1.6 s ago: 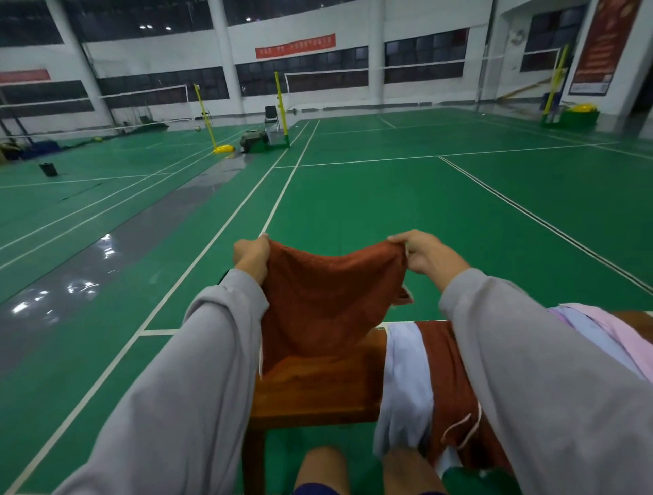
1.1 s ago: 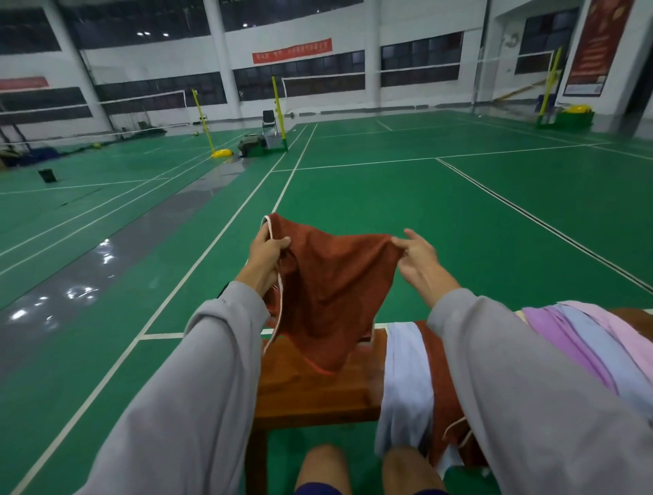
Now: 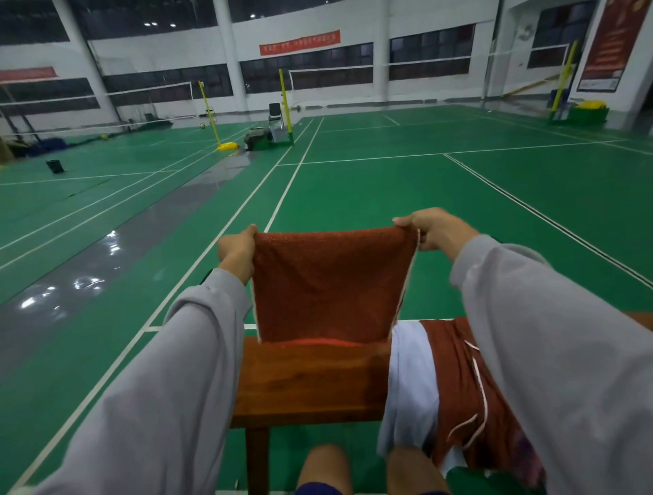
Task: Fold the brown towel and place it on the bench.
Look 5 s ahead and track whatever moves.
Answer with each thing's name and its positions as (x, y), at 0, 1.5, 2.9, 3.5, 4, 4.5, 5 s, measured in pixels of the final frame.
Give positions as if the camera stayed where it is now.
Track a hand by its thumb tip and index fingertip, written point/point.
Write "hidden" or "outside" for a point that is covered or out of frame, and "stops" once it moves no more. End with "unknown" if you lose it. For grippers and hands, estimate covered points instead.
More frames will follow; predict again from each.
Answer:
brown towel with white and orange trim: (331, 286) (346, 304) (324, 407) (323, 353) (319, 359) (340, 349) (371, 345)
left hand: (257, 226)/(251, 242) (278, 266)/(276, 258) (263, 366)/(262, 371) (269, 344)/(265, 352) (299, 370)/(292, 369) (326, 334)/(327, 337) (375, 352)/(382, 352)
right hand: (392, 226)/(399, 227) (419, 248)/(414, 249) (408, 364)/(401, 363) (388, 326)/(384, 325) (332, 355)/(333, 355) (317, 315)/(320, 334) (370, 337)/(374, 339)

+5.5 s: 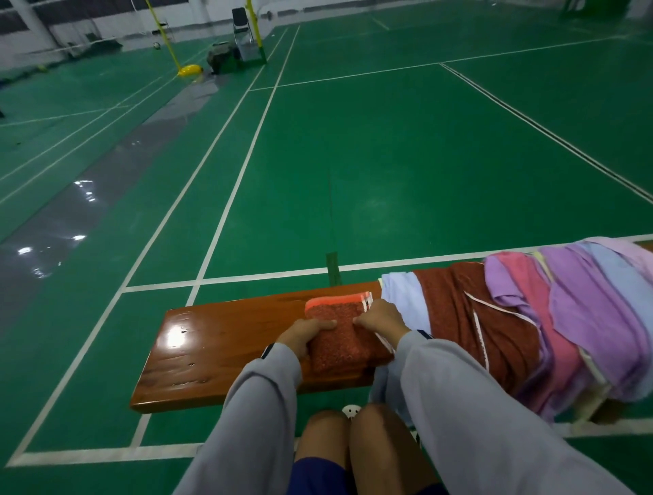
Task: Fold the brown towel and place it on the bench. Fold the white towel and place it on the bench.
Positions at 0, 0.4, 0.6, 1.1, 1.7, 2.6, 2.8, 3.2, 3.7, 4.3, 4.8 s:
brown towel with white and orange trim: (345, 333) (314, 316) (309, 332) (307, 340) stops
white towel: (405, 316) (405, 316) (405, 316) (405, 316) (405, 316) (406, 343) (403, 335) (381, 323) (385, 343) (381, 322) (372, 318)
left hand: (341, 325)/(321, 327) (310, 300)/(296, 302) (303, 315)/(293, 297) (321, 323)/(321, 300) (364, 322)/(363, 318) (390, 250)/(389, 266) (377, 217)/(382, 233) (344, 204)/(351, 217) (381, 246)/(372, 246) (323, 235)/(330, 252) (259, 200)/(277, 215)
right hand: (352, 322)/(363, 316) (333, 301)/(341, 309) (356, 317)/(358, 314) (326, 320)/(331, 296) (379, 325)/(381, 316) (427, 335)/(428, 326) (408, 301)/(414, 307) (373, 269)/(354, 266) (352, 238)/(354, 232) (395, 205)/(388, 190) (434, 206)/(441, 209)

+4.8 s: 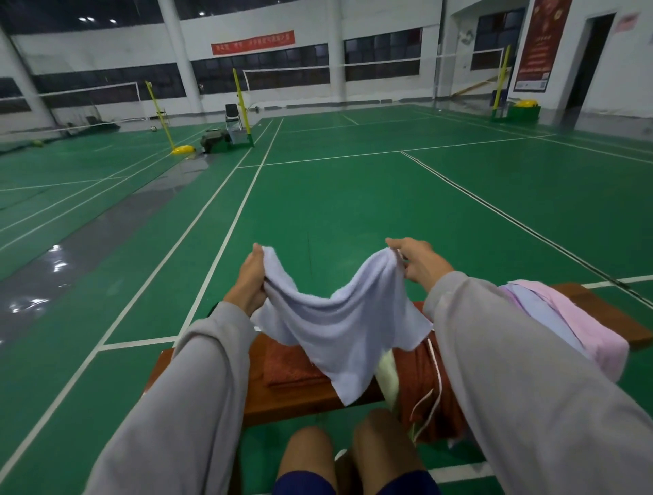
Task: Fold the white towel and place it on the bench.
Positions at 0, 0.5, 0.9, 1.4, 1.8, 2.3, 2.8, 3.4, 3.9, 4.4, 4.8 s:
white towel: (342, 322) (339, 333) (344, 336) (327, 313) (336, 298) (314, 284) (322, 290) (322, 270) (328, 284) (332, 286) (335, 282)
left hand: (260, 245)/(272, 257) (279, 249)/(272, 230) (280, 250)/(271, 233) (283, 253)/(267, 246) (272, 263)/(261, 233) (267, 239)/(265, 248) (257, 240)/(261, 228) (237, 233)/(237, 213) (250, 232)/(252, 228) (240, 232)/(252, 230) (245, 233)/(258, 229)
right hand: (383, 249)/(389, 252) (356, 304)/(382, 305) (350, 307)/(360, 313) (352, 233)/(349, 249) (355, 216)/(359, 216) (365, 219)/(352, 229) (364, 217)/(364, 215) (386, 208)/(392, 202) (401, 226)/(395, 229) (406, 226)/(402, 227) (409, 220)/(404, 222)

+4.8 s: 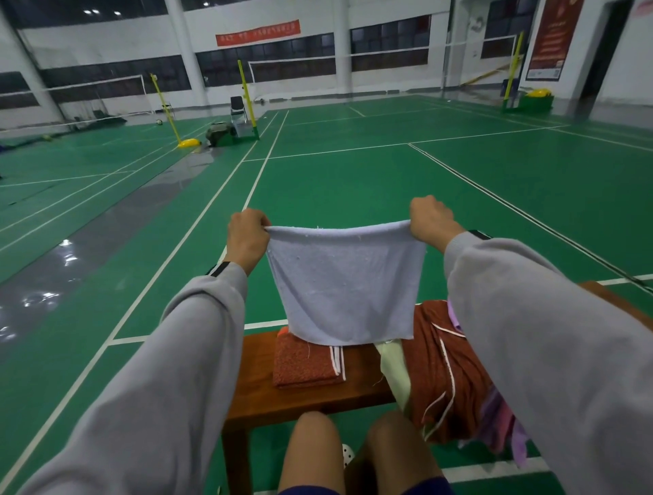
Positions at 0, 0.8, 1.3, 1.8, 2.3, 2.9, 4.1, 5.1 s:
white towel: (347, 283) (354, 250) (375, 336) (380, 358) (378, 336) (369, 343) (411, 343) (396, 296)
left hand: (254, 232)/(267, 228) (262, 215)/(278, 208) (283, 318)/(294, 318) (301, 348)/(305, 349) (314, 301)/(316, 302) (338, 334)/(324, 333) (395, 333)/(375, 335) (381, 281)/(389, 291)
right hand: (425, 218)/(419, 220) (440, 193)/(433, 193) (462, 318)/(458, 314) (462, 357)/(460, 352) (444, 303)/(445, 308) (385, 319)/(384, 317) (434, 328)/(436, 326) (408, 294)/(395, 308)

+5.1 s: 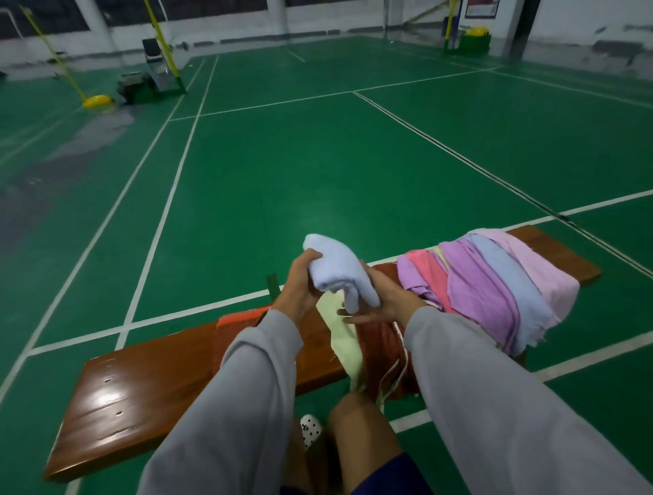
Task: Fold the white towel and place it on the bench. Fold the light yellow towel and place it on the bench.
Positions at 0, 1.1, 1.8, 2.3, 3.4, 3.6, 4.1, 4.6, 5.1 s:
white towel: (340, 270) (245, 339) (255, 340) stops
light yellow towel: (343, 337) (343, 337) (343, 337) (343, 337) (333, 316) (336, 302) (322, 290) (303, 307) (304, 247)
left hand: (320, 257)/(331, 267) (228, 362)/(211, 353) (246, 333)/(243, 314) (299, 321)/(297, 320) (325, 212)/(338, 215) (312, 179)/(327, 190) (277, 207)/(273, 208) (271, 220)/(282, 229) (217, 189)/(212, 196)
right hand: (352, 267)/(340, 284) (270, 343)/(276, 340) (252, 331)/(256, 305) (315, 330)/(319, 315) (341, 288)/(346, 309) (328, 288)/(322, 308) (314, 184)/(286, 225) (304, 220)/(298, 234) (345, 184)/(366, 183)

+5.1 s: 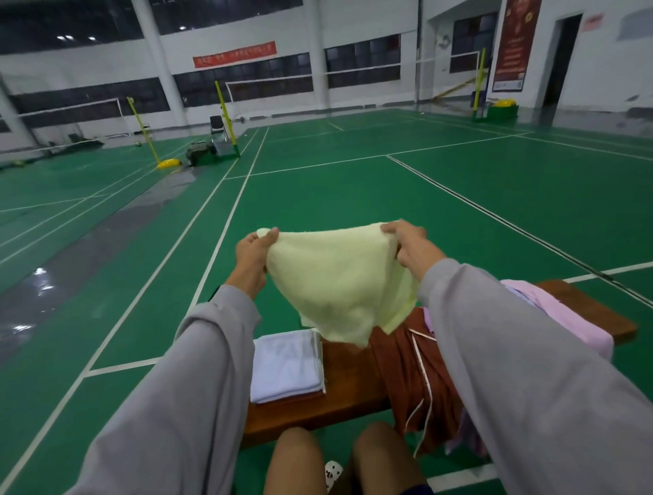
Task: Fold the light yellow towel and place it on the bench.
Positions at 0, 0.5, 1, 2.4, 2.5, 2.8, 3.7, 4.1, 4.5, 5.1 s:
light yellow towel: (342, 280) (330, 275) (322, 284) (327, 293) (325, 292) (322, 286) (329, 291) (333, 285) (344, 266) (361, 302)
left hand: (279, 233)/(274, 238) (258, 219)/(261, 224) (251, 215)/(249, 212) (255, 255)/(257, 241) (252, 262)/(264, 254) (242, 245)/(241, 241) (247, 242)/(256, 240) (255, 243)/(261, 239) (268, 233)/(273, 227) (286, 290)/(286, 281)
right hand: (376, 232)/(394, 232) (373, 215)/(374, 207) (388, 220)/(388, 212) (408, 203)/(398, 209) (404, 205)/(396, 211) (404, 203)/(396, 205) (413, 218)/(409, 218) (416, 221)/(414, 218) (425, 205)/(420, 204) (441, 270)/(445, 261)

